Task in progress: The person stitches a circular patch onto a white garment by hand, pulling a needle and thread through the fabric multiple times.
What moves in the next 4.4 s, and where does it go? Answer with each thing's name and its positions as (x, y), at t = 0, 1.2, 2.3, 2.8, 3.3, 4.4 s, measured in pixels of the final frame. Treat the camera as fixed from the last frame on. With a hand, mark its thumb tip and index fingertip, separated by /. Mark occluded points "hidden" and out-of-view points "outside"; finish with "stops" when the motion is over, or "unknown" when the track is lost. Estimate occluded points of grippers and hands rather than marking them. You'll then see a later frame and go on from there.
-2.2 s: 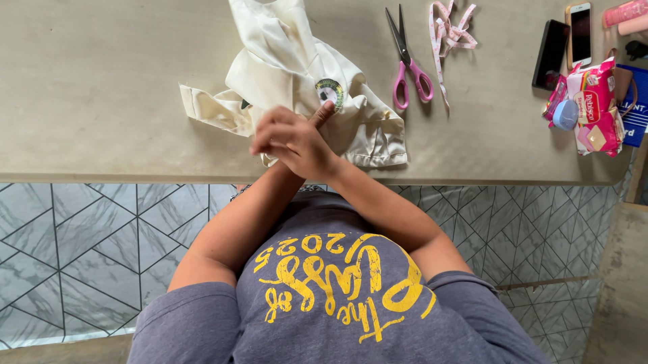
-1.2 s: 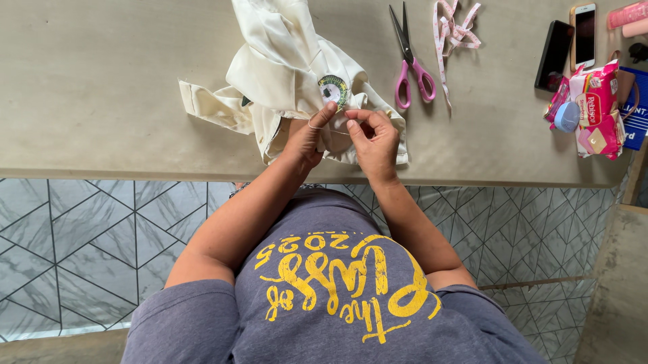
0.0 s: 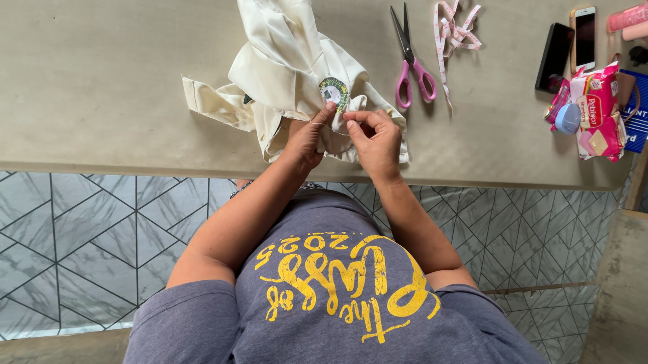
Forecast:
sewing needle with white thread: (342, 116) (341, 117) (342, 116) (341, 117) (336, 104) (388, 142)
right hand: (349, 122)/(347, 114) (348, 122)/(346, 115) (344, 117)/(346, 116) (343, 116)/(348, 116) (336, 107)/(345, 101) (419, 110)/(413, 117)

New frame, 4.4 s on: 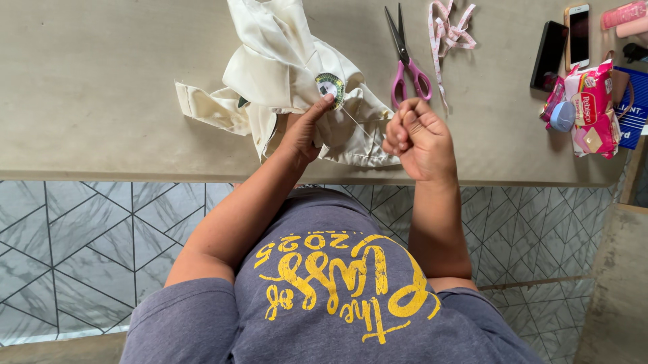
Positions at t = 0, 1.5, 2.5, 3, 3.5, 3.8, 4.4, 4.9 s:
white garment with circular patch: (293, 79) (292, 80) (296, 81) (296, 80) (292, 80) (295, 80) (295, 65) (302, 80)
sewing needle with white thread: (383, 140) (342, 97) (381, 51) (228, 116) hidden hidden hidden (322, 133)
left hand: (328, 98)/(336, 98) (333, 111)/(332, 100) (336, 111)/(343, 108) (336, 121)/(333, 103) (329, 114)/(334, 108) (335, 111)/(338, 104) (338, 109)/(329, 92) (335, 103)/(347, 106)
right hand: (413, 107)/(408, 114) (345, 95)/(349, 98) (391, 48)/(392, 48) (233, 136)/(232, 136) (343, 90)/(345, 90) (355, 36)/(350, 33) (274, 116)/(275, 118) (326, 141)/(326, 135)

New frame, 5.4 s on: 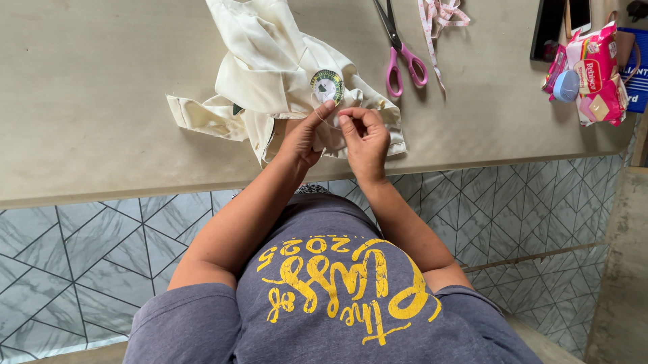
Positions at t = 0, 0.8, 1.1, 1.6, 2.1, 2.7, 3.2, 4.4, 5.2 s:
white garment with circular patch: (287, 77) (285, 78) (286, 79) (282, 79) (281, 79) (281, 80) (279, 80) (288, 81) (307, 86)
left hand: (328, 105)/(336, 104) (326, 108)/(336, 107) (326, 110)/(334, 109) (323, 108)/(329, 108) (321, 108)/(328, 107) (320, 110)/(330, 106) (319, 109)/(325, 104) (326, 111)/(333, 108) (340, 118)/(338, 126)
right hand: (342, 116)/(342, 114) (343, 115)/(342, 108) (342, 116)/(341, 109) (338, 113)/(337, 108) (338, 114)/(336, 109) (337, 113)/(335, 109) (335, 112)/(335, 110) (340, 113)/(341, 113) (349, 118)/(355, 119)

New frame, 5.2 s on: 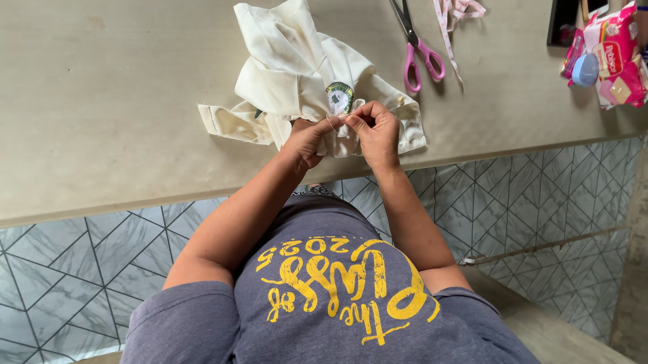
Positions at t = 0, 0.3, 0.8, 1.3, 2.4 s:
white garment with circular patch: (305, 86) (293, 85) (286, 83) stops
sewing needle with white thread: (344, 118) (336, 110) (321, 108) (318, 97) (324, 90)
left hand: (339, 116)/(338, 124) (328, 116)/(333, 117) (323, 113)/(325, 109) (326, 115)/(322, 99) (325, 108)/(322, 96)
right hand: (347, 115)/(353, 116) (338, 116)/(344, 104) (327, 116)/(323, 103) (322, 96)/(323, 90) (323, 89)/(329, 86)

